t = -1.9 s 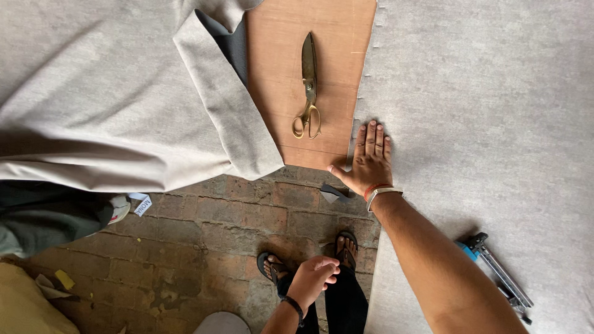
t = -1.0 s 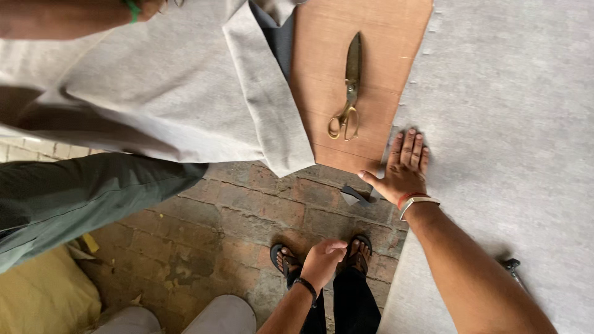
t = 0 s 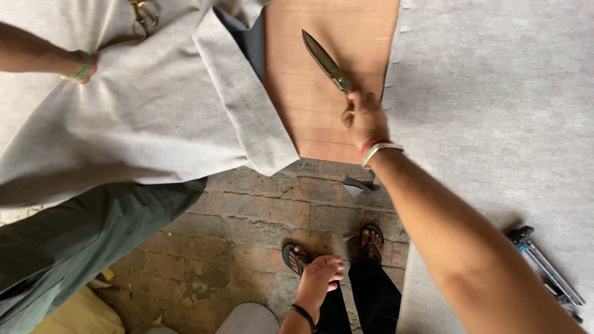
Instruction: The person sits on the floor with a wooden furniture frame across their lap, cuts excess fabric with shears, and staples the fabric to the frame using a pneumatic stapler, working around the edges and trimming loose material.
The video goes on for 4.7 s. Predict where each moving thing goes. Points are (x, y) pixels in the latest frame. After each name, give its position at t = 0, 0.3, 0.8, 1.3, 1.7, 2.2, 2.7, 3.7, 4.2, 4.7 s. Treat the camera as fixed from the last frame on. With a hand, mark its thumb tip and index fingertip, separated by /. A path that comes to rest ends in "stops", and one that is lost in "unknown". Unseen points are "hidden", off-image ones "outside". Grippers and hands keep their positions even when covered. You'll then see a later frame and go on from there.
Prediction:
brass-handled shears: (341, 82) (360, 119) (411, 280) outside outside outside outside outside outside outside
light grey upholstery fabric: (492, 130) (492, 130) (492, 130) (492, 130) (492, 130) (492, 130) (492, 130) (492, 130) (492, 130) (487, 197)
left hand: (333, 262)/(341, 260) (342, 272)/(348, 267) (341, 285)/(346, 281) outside/(419, 333) outside outside/(507, 333) outside/(502, 316) outside outside (516, 265)/(495, 244)
right hand: (345, 104)/(348, 100) (352, 151)/(361, 156) (399, 304)/(393, 319) outside outside outside outside outside outside outside

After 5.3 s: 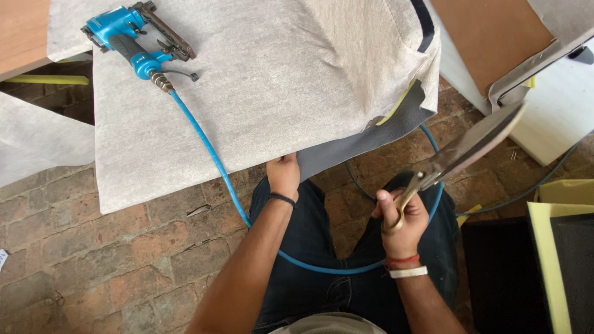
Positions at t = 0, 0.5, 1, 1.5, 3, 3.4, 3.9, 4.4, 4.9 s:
brass-handled shears: (434, 172) (374, 187) (388, 190) (305, 105) (252, 72) stops
blue pneumatic stapler with hose: (135, 42) (135, 42) (135, 42) (135, 42) (311, 164) (456, 151) (507, 135) (391, 195) (356, 196)
light grey upholstery fabric: (251, 93) (251, 96) (249, 91) (243, 73) (220, 93) (241, 92) (243, 93) (238, 100) (238, 101)
left hand: (292, 145)/(293, 143) (294, 150)/(302, 160) (297, 162)/(303, 166) (302, 153)/(304, 157) (241, 196)/(243, 187) (343, 162)/(348, 140) (310, 169)/(309, 175) (309, 170)/(305, 181) (287, 138)/(298, 141)
right hand: (381, 191)/(385, 202) (357, 219)/(365, 223) (363, 227)/(370, 231) (314, 149)/(324, 157) (323, 208)/(317, 183) (417, 169)/(432, 166) (429, 122)/(444, 128) (360, 203)/(367, 203) (335, 203)/(343, 192)

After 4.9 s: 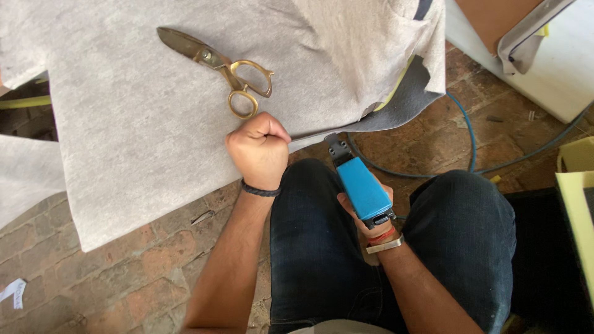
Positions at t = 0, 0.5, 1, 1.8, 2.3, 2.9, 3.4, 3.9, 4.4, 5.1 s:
blue pneumatic stapler with hose: (360, 186) (329, 192) (318, 197) (323, 199) (426, 165) (375, 160) (365, 167) (368, 166) (346, 173) (354, 179)
light grey upholstery fabric: (209, 97) (197, 99) (191, 99) (202, 94) (217, 111) (213, 96) (209, 97) (198, 101) (191, 100) (189, 94)
left hand: (271, 132)/(284, 135) (267, 127)/(279, 129) (267, 125)/(278, 127) (264, 125)/(279, 128) (361, 132)/(358, 124) (360, 111)/(344, 98) (360, 108)/(326, 100) (328, 125)/(315, 124) (327, 116)/(323, 113) (327, 114)/(323, 111)
right hand: (338, 195)/(345, 181) (318, 192)/(321, 171) (309, 198)/(312, 177) (316, 200)/(321, 183) (387, 173)/(397, 172) (355, 175)/(362, 174) (350, 180)/(356, 174) (344, 183)/(350, 179) (330, 189)/(336, 189) (333, 184)/(342, 171)

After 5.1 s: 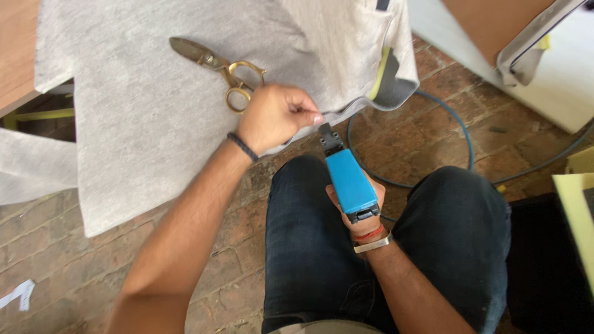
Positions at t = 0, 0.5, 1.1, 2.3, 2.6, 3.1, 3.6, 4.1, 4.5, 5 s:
brass-handled shears: (219, 64) (219, 64) (219, 64) (219, 64) (219, 64) (224, 58) (252, 72) (250, 70) (235, 76) (227, 79)
blue pneumatic stapler with hose: (349, 180) (439, 159) (382, 166) outside outside outside stops
light grey upholstery fabric: (195, 97) (201, 88) (206, 96) (163, 67) (161, 72) (171, 78) (193, 84) (214, 83) (198, 77) (187, 80)
left hand: (321, 116)/(317, 114) (319, 142)/(315, 139) (346, 109)/(332, 113) (353, 84)/(344, 87) (354, 84)/(348, 75) (331, 141)/(329, 131) (289, 157)/(284, 147) (280, 146)/(262, 137) (262, 147)/(251, 136) (259, 142)/(247, 125)
right hand: (329, 186)/(338, 174) (402, 161)/(411, 155) (361, 182)/(365, 175) outside (190, 12)/outside (251, 79)/(248, 61) (282, 99)/(295, 91) (263, 105)/(287, 103) (248, 109)/(270, 103) (245, 109)/(268, 104)

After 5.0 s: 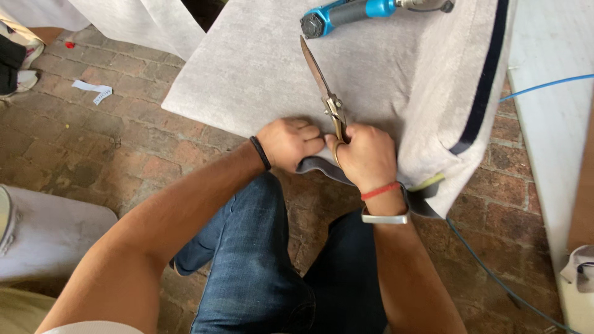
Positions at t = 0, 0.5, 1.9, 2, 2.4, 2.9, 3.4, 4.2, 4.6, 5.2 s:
brass-handled shears: (332, 106) (365, 109) (238, 202) (243, 199) (247, 190) (250, 191) (257, 190) (271, 192) (278, 194) (292, 195)
light grey upholstery fabric: (306, 79) (320, 80) (286, 109) (283, 102) (284, 103) (287, 103) (290, 104) (308, 110) (308, 119) (312, 113)
left hand: (316, 163)/(319, 145) (329, 189)/(321, 175) (328, 215)/(310, 194) (328, 214)/(309, 194) (330, 208)/(313, 190) (329, 206)/(312, 188) (325, 206)/(312, 190) (321, 209)/(310, 195) (316, 211)/(305, 196) (317, 200)/(302, 179)
right hand: (326, 135)/(346, 145) (348, 143)/(364, 158) (212, 221)/(193, 207) (217, 219)/(196, 202) (225, 212)/(205, 196) (229, 208)/(209, 191) (236, 208)/(216, 190) (249, 208)/(229, 191) (257, 211)/(238, 194) (270, 211)/(251, 195)

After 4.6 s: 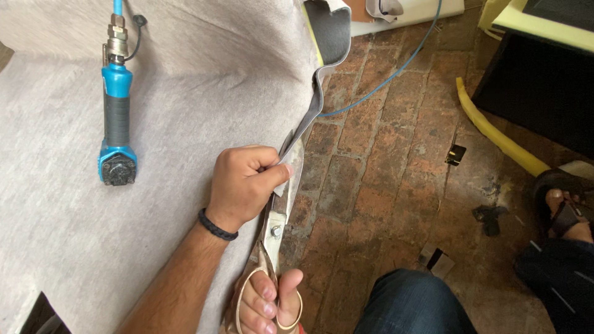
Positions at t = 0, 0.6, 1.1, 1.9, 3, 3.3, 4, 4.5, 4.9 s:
brass-handled shears: (276, 229) (277, 212) (277, 219) (284, 201) (309, 180) (308, 175) (310, 172) (314, 162) (315, 159)
light grey upholstery fabric: (167, 158) (160, 149) (167, 142) (167, 154) (171, 139) (171, 138) (166, 133) (160, 129) (160, 125)
left hand: (288, 166)/(270, 180) (275, 165)/(249, 182) (270, 166)/(244, 184) (265, 165)/(238, 181) (249, 172)/(226, 185) (250, 177)/(226, 188) (248, 188)/(222, 190) (221, 170)/(207, 180) (217, 185)/(201, 190)
right hand: (298, 264)/(273, 290) (300, 245)/(276, 270) (299, 248)/(275, 274) (304, 234)/(285, 261) (328, 211)/(317, 239) (329, 207)/(315, 234) (331, 199)/(318, 226) (337, 187)/(324, 214) (333, 184)/(322, 210)

